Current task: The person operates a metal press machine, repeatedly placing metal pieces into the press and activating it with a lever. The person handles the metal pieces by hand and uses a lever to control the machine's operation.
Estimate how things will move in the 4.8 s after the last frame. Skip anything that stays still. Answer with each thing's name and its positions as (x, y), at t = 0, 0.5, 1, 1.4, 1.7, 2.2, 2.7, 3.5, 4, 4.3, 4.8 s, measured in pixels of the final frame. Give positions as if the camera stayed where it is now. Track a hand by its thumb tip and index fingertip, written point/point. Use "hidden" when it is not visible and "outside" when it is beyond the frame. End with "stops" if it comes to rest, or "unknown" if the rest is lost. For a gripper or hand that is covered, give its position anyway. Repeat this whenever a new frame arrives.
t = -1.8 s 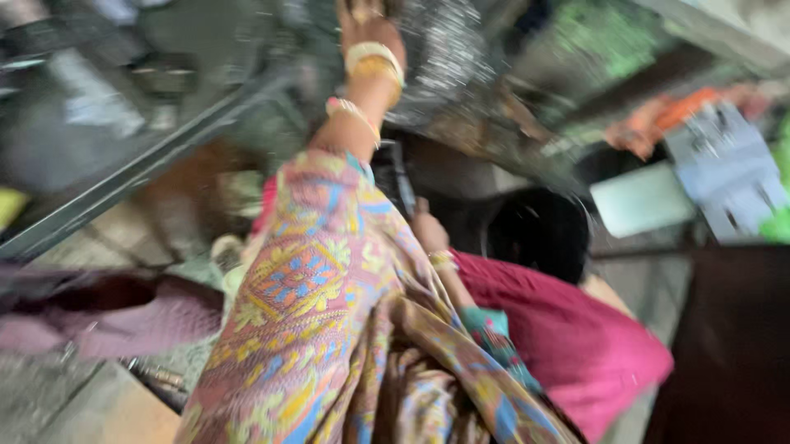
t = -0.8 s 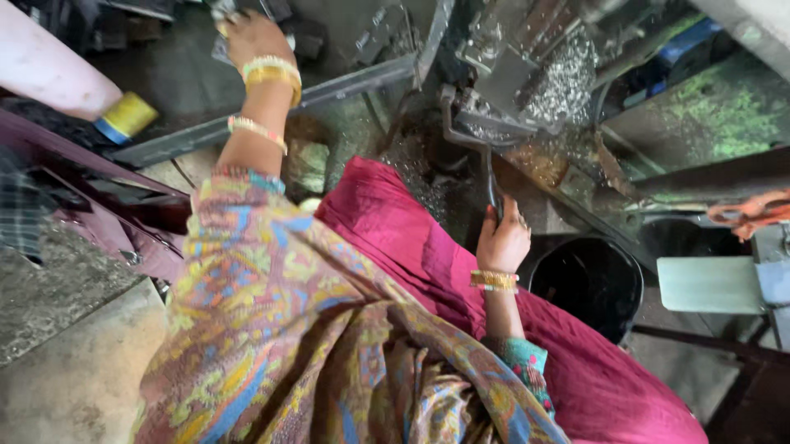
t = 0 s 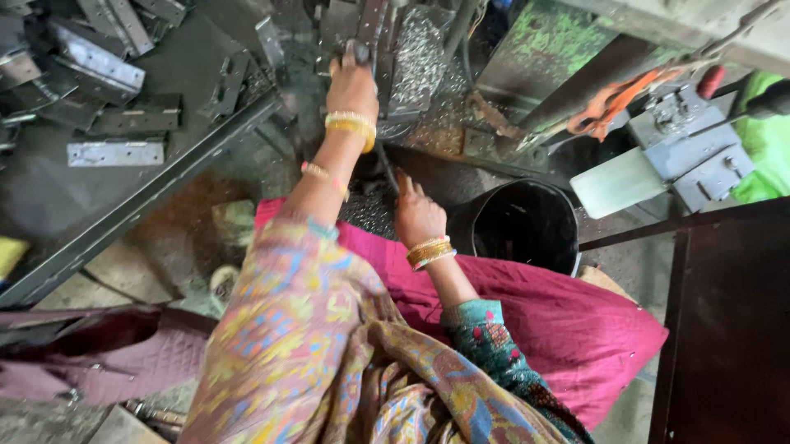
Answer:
bent metal press lever: (386, 168) (385, 178) (384, 183) (382, 185) (386, 183) (380, 164) (387, 161) (388, 197) (379, 189) (383, 181) (391, 195)
steel hinge: (368, 37) (366, 51) (364, 46) (369, 38) (373, 33) (376, 68) (384, 15) (372, 78) (360, 62) (364, 32) (371, 26)
left hand: (366, 92)/(369, 64) (371, 93)/(362, 75) (361, 88)/(364, 69) (367, 67)/(367, 51) (366, 59)/(362, 47) (383, 91)/(360, 67) (391, 49)/(388, 45) (355, 107)/(353, 88) (357, 89)/(356, 77) (363, 68)/(362, 54) (366, 66)/(360, 55)
right hand: (400, 201)/(402, 168) (386, 208)/(400, 202) (387, 212)/(400, 210) (385, 214)/(399, 212) (391, 212)/(405, 209) (378, 193)/(399, 167) (380, 189)/(400, 167) (380, 218)/(394, 213) (379, 216)/(392, 208) (380, 204)/(395, 201) (385, 221)/(402, 200)

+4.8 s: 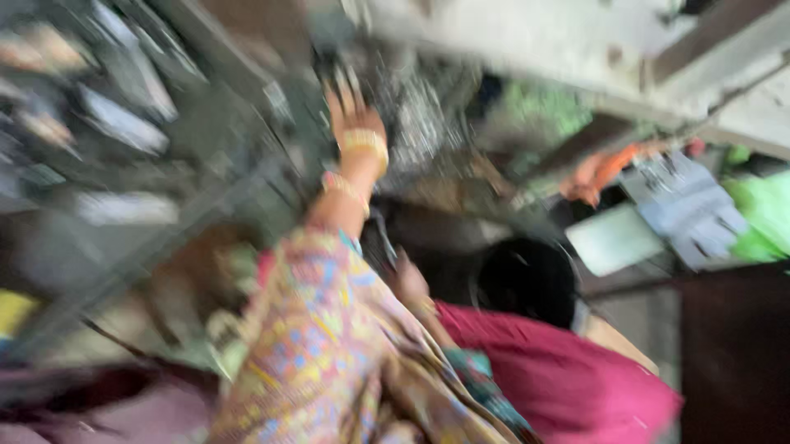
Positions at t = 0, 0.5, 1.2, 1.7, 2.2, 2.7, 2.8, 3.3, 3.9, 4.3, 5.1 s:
bent metal press lever: (384, 237) (373, 219) (380, 217) (380, 217) (369, 217) (374, 210) (372, 213) (365, 220) (365, 225) (368, 230) (370, 212)
steel hinge: (126, 207) (123, 207) (109, 204) (101, 201) (67, 195) (348, 106) (354, 113) (344, 121) (341, 114) (351, 103) (359, 142)
left hand: (359, 119)/(353, 109) (127, 186)/(59, 194) (69, 206)/(51, 191) (80, 208)/(55, 198) (75, 205)/(66, 187) (342, 158)/(356, 144) (347, 161)/(359, 139) (352, 146)/(346, 132) (345, 140)/(341, 132) (346, 121)/(347, 110) (357, 183)/(338, 153)
right hand: (378, 262)/(395, 241) (377, 248)/(389, 230) (385, 251)/(402, 228) (381, 248)/(399, 223) (374, 248)/(387, 225) (379, 242)/(391, 220) (380, 244)/(392, 220) (366, 247)/(379, 245) (366, 253)/(382, 246) (363, 252)/(379, 252) (370, 239)/(383, 222)

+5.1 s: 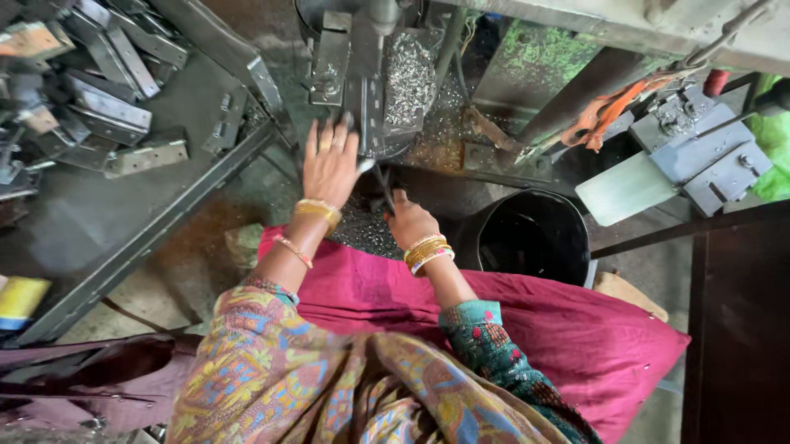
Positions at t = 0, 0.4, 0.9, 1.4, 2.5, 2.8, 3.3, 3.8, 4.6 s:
bent metal press lever: (384, 187) (385, 181) (381, 184) (378, 184) (374, 201) (377, 204) (386, 190) (382, 182) (384, 202)
steel hinge: (365, 109) (373, 48) (358, 82) (350, 79) (347, 72) (352, 64) hidden hidden hidden
steel hinge: (146, 154) (146, 154) (146, 154) (146, 154) (146, 154) (146, 154) (146, 154) (142, 170) (138, 191)
left hand: (369, 157)/(347, 127) (381, 76)/(377, 72) (353, 109)/(349, 105) (348, 103)/(342, 93) (349, 92)/(345, 82) (351, 78)/(343, 67) (237, 157)/(230, 142) unknown
right hand: (386, 215)/(398, 197) (386, 208)/(398, 188) (386, 215)/(399, 195) (380, 214)/(394, 204) (380, 230)/(390, 219) (380, 227)/(394, 220) (391, 221)/(405, 205) (388, 219)/(401, 197) (390, 235)/(401, 215)

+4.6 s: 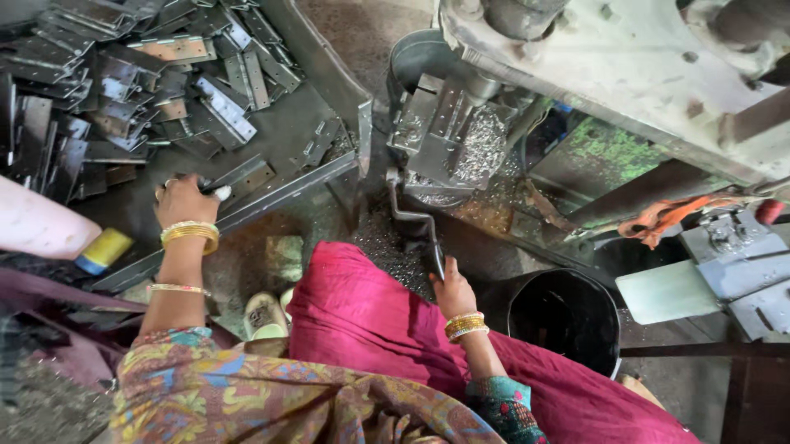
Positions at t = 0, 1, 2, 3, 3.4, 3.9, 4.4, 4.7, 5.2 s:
bent metal press lever: (434, 243) (443, 224) (429, 241) (428, 244) (428, 249) (435, 229) (439, 226) (436, 243) (430, 243)
steel hinge: (241, 181) (458, 133) (444, 137) (447, 121) (453, 117) (455, 152) (446, 154) (444, 141) (442, 139)
left hand: (222, 194)/(203, 182) (428, 181)/(442, 165) (430, 168)/(425, 157) (434, 141)/(433, 131) (438, 131)/(436, 123) (443, 159)/(432, 147) (430, 174)/(423, 165) (432, 159)/(428, 155) (435, 160)/(428, 148)
right hand: (433, 275)/(447, 259) (443, 254)/(455, 239) (425, 265)/(438, 261) (425, 267)/(439, 264) (422, 268)/(439, 262) (432, 253)/(445, 244) (434, 251)/(450, 240) (431, 262)/(445, 253) (429, 265)/(442, 255)

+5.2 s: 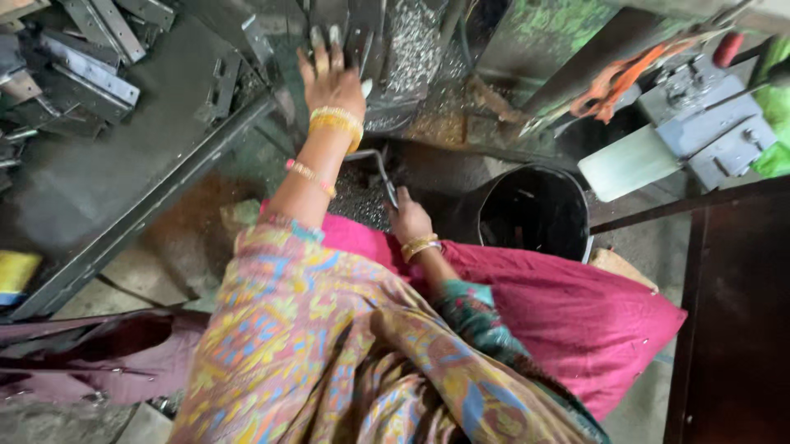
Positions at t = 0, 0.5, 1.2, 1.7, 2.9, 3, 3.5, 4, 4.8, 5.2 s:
bent metal press lever: (385, 179) (385, 181) (384, 169) (393, 167) (392, 172) (391, 171) (390, 163) (388, 174) (386, 171) (386, 179)
steel hinge: (358, 54) (357, 45) (362, 31) hidden hidden hidden hidden hidden hidden hidden
steel hinge: hidden hidden hidden hidden (344, 76) (353, 38) (364, 58) (361, 46) (364, 48) (362, 35)
left hand: (364, 83)/(354, 70) (360, 85)/(358, 68) (355, 61)/(350, 51) (298, 80)/(287, 69) (309, 85)/(315, 71) (356, 77)/(355, 71) (361, 99)/(357, 83) (359, 89)/(357, 82) (356, 86)/(357, 76) (354, 61)/(352, 50)
right hand: (388, 202)/(401, 188) (387, 205)/(400, 198) (386, 200)/(400, 189) (405, 177)/(420, 158) (396, 202)/(409, 178) (396, 202)/(407, 178) (389, 194)/(409, 173) (389, 201)/(405, 193) stops

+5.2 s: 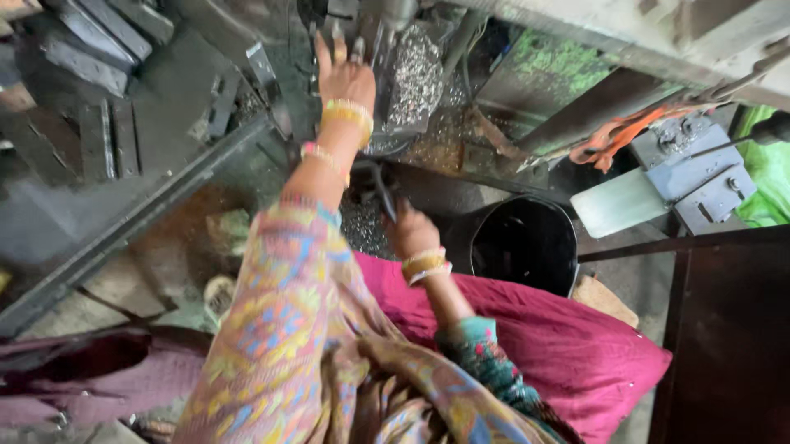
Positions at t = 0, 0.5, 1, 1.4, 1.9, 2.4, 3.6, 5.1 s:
bent metal press lever: (383, 192) (385, 184) (384, 176) (390, 179) (388, 191) (388, 186) (395, 198) (377, 179)
steel hinge: (370, 47) (376, 38) (384, 39) (374, 96) (375, 80) (374, 75) (366, 42) hidden
left hand: (359, 72)/(359, 61) (370, 66)/(363, 50) (384, 53)/(372, 40) (373, 124)/(360, 108) (379, 111)/(368, 91) (372, 111)/(359, 98) (381, 65)/(374, 60) unknown
right hand: (385, 219)/(400, 212) (388, 212)/(404, 199) (390, 202)/(403, 190) (396, 205)/(407, 193) (395, 212)/(407, 206) (390, 212)/(406, 204) (394, 226)/(407, 220) (369, 261)/(375, 259)

